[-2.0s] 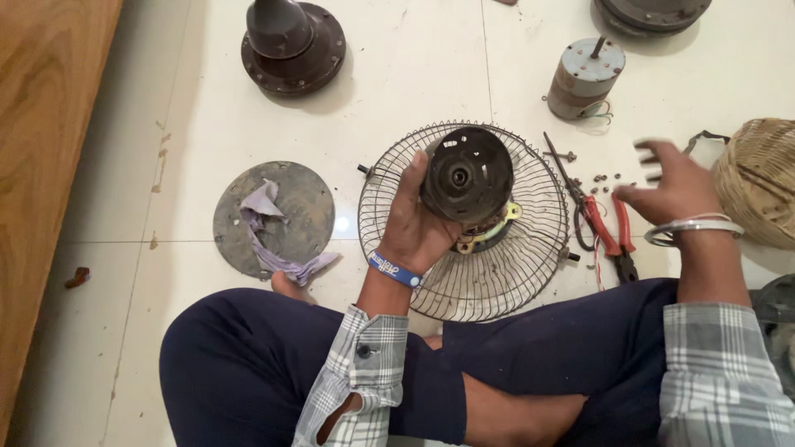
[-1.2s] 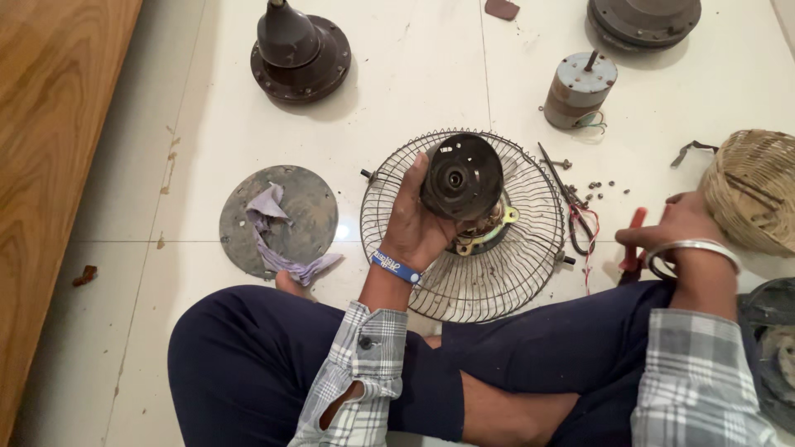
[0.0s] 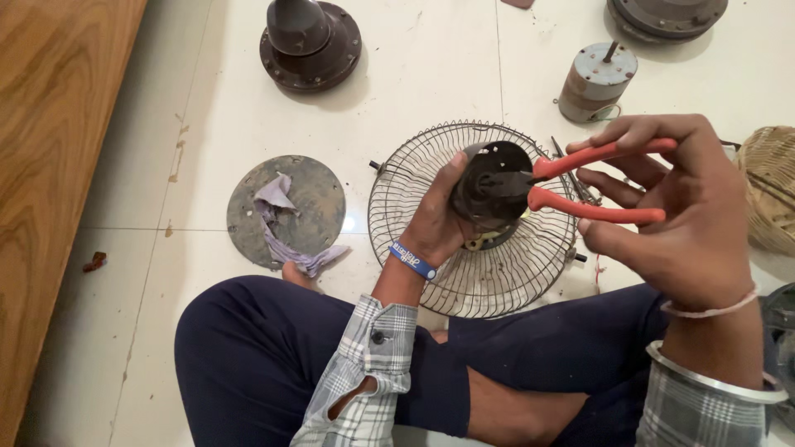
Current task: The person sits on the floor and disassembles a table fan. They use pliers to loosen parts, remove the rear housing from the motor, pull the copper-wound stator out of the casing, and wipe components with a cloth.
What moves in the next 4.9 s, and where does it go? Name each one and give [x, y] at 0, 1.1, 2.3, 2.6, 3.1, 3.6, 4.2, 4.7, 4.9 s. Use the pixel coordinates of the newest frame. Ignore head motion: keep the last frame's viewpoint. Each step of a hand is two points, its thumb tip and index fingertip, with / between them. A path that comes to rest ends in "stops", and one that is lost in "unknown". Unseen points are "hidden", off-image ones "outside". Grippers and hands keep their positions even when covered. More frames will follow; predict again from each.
black round motor end cover: [493, 183] [492, 186] [477, 172] stops
red-handled pliers: [555, 184] [551, 193] [629, 255] stops
loop-handled metal screwdriver: [565, 165] [565, 165] [565, 165] [572, 194] [660, 120] hidden hidden hidden hidden
left hand: [454, 154]/[503, 155] [459, 152]/[507, 161] [441, 144]/[482, 143] [442, 146]/[480, 143] [437, 145]/[480, 142] [437, 142]/[477, 137] [445, 146]/[482, 145] [447, 149]/[480, 152] [449, 149]/[479, 158]
right hand: [583, 214]/[624, 143] [617, 154]/[619, 151] [586, 190]/[610, 175] [560, 183]/[571, 175] [649, 114]/[655, 110] [532, 209]/[514, 187] [535, 206]/[522, 188] [536, 207]/[507, 177] [541, 205]/[511, 176]

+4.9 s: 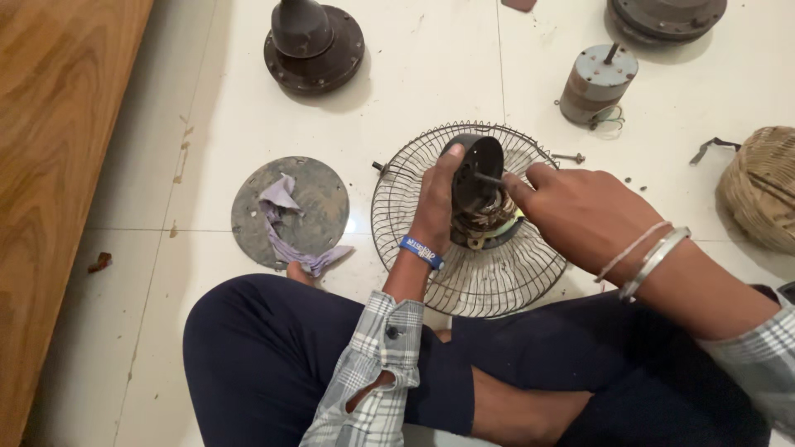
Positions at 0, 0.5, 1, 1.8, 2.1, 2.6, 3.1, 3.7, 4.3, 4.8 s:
black round motor end cover: [476, 173] [475, 173] [471, 174] [471, 176] [471, 177] [475, 157] [482, 164] [449, 153] [450, 160] [426, 151]
loop-handled metal screwdriver: [507, 185] [534, 208] [554, 216] [490, 186] [491, 180] [604, 217] [592, 236] [624, 245] [621, 234] [620, 234]
left hand: [452, 150]/[482, 158] [451, 150]/[481, 161] [446, 146]/[477, 161] [451, 144]/[478, 154] [449, 154]/[477, 159] [507, 189]/[447, 121] [506, 195]/[456, 123] [406, 143]/[445, 132] [399, 140]/[474, 146] [381, 145]/[420, 137]
right hand: [544, 205]/[514, 176] [514, 203]/[498, 193] [500, 187]/[487, 191] [511, 194]/[497, 189] [524, 196]/[505, 185] [587, 211]/[577, 177] [577, 220]/[572, 190] [617, 219]/[605, 220] [603, 222]/[606, 198] [602, 219]/[617, 196]

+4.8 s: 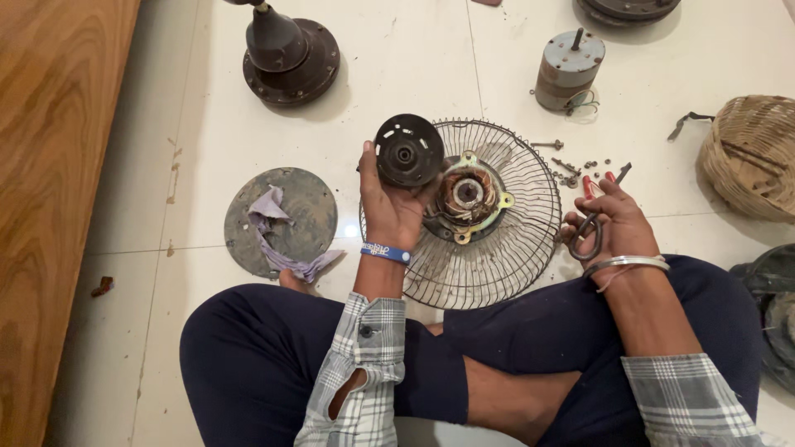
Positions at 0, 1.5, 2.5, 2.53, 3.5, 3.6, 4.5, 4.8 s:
black round motor end cover: [409, 151] [558, 172] [437, 168] [437, 169] [433, 175] [435, 175] [452, 90] [450, 104]
loop-handled metal screwdriver: [595, 215] [577, 241] [542, 211] [542, 210] [512, 208] stops
left hand: [364, 149]/[402, 138] [582, 246]/[507, 96] [379, 144]/[457, 149] [378, 145]/[454, 147] [379, 155]/[444, 149] [381, 152]/[450, 150] [393, 67]/[477, 52] [392, 81]/[480, 58]
right hand: [589, 202]/[604, 179] [568, 183]/[565, 161] [538, 236]/[533, 197] [537, 234]/[533, 196] [506, 245]/[503, 216] [505, 247]/[503, 217] [504, 131]/[508, 94] [490, 57]/outside

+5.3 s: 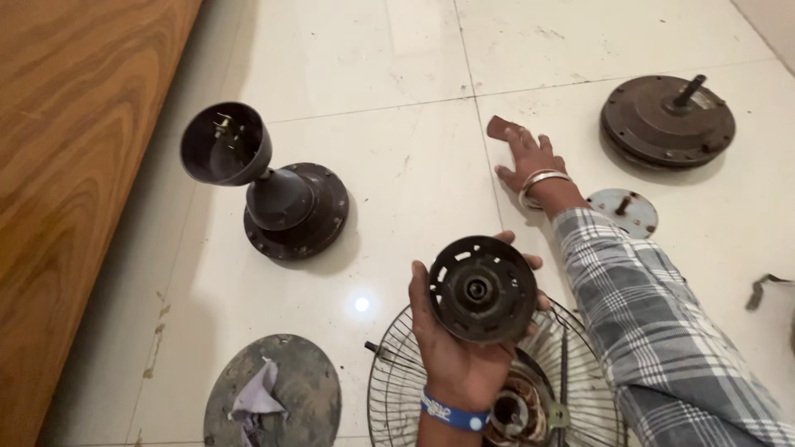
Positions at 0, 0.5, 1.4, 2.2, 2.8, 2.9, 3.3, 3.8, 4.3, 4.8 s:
black round motor end cover: [482, 289] [486, 292] [483, 279] [488, 297] [490, 407] [488, 401] [502, 390] [507, 395] [523, 407] [535, 396]
brown sandpaper piece: [503, 129] [500, 152] [494, 211] [608, 278] [619, 393] [615, 399] [593, 419] [594, 424] [615, 425] [605, 425]
left hand: [414, 262]/[508, 235] [418, 267]/[510, 238] [416, 262]/[500, 241] [426, 271]/[516, 255] [438, 371]/[515, 359] [432, 369]/[510, 357] [443, 361]/[511, 348] [449, 365]/[517, 350] [461, 363]/[526, 354] [479, 358]/[520, 338]
right hand: [488, 166]/[503, 118] [494, 161]/[501, 153] [480, 222]/[493, 194] [595, 284]/[596, 264] [615, 380]/[608, 354] [611, 383]/[602, 355] [588, 405]/[575, 359] [616, 413]/[584, 371] [623, 394]/[618, 365] [606, 409]/[608, 378]

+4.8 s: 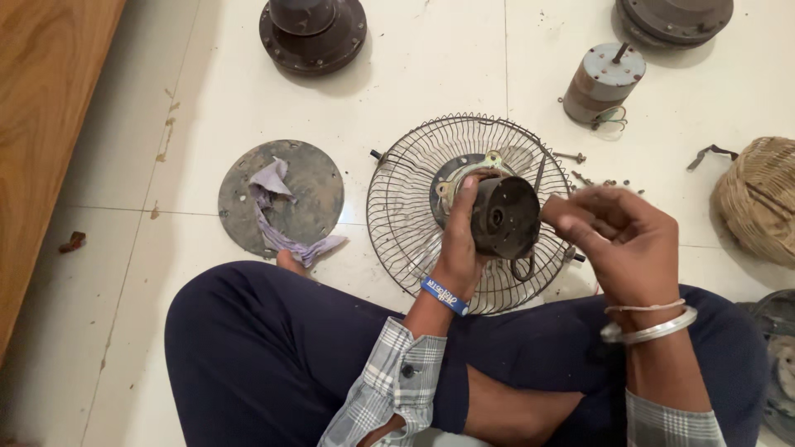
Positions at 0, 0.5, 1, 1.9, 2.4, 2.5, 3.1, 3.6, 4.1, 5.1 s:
black round motor end cover: [506, 217] [510, 214] [510, 213] [515, 213] [517, 208] [518, 208] [519, 210] [520, 208] [522, 207] [516, 210]
brown sandpaper piece: [562, 214] [565, 213] [564, 220] [539, 214] [540, 200] [545, 197] [541, 200] [542, 205] [537, 219] [536, 221]
left hand: [466, 180]/[502, 175] [473, 178]/[510, 174] [476, 176]/[509, 175] [486, 175]/[522, 182] [498, 177]/[531, 192] [505, 175]/[532, 200] [503, 178]/[530, 197] [505, 182]/[531, 203] [501, 187]/[530, 192] [497, 192]/[525, 166]
right hand: [562, 217]/[569, 195] [567, 215]/[566, 189] [597, 192]/[573, 209] [536, 205]/[526, 182] [538, 195]/[543, 186] [541, 196]/[546, 189] [545, 201]/[550, 199] [548, 202]/[551, 202] [538, 221]/[546, 223] [529, 223]/[536, 224]

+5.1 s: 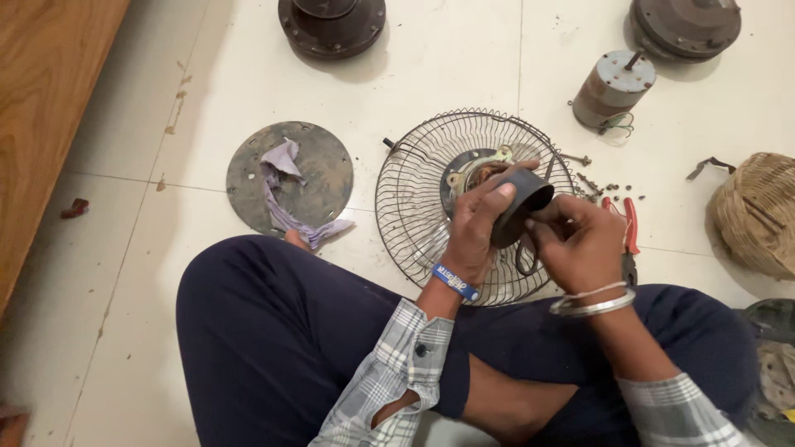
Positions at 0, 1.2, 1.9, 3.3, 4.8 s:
brown sandpaper piece: [539, 220] [545, 220] [537, 228] [538, 215] [539, 236]
left hand: [506, 187]/[534, 164] [510, 192]/[540, 164] [504, 180]/[539, 169] [512, 183]/[543, 181] [516, 194]/[548, 179]
right hand: [532, 221]/[538, 223] [534, 223]/[544, 227] [526, 230]/[533, 234] [542, 224]/[544, 215] [519, 242]/[525, 247]

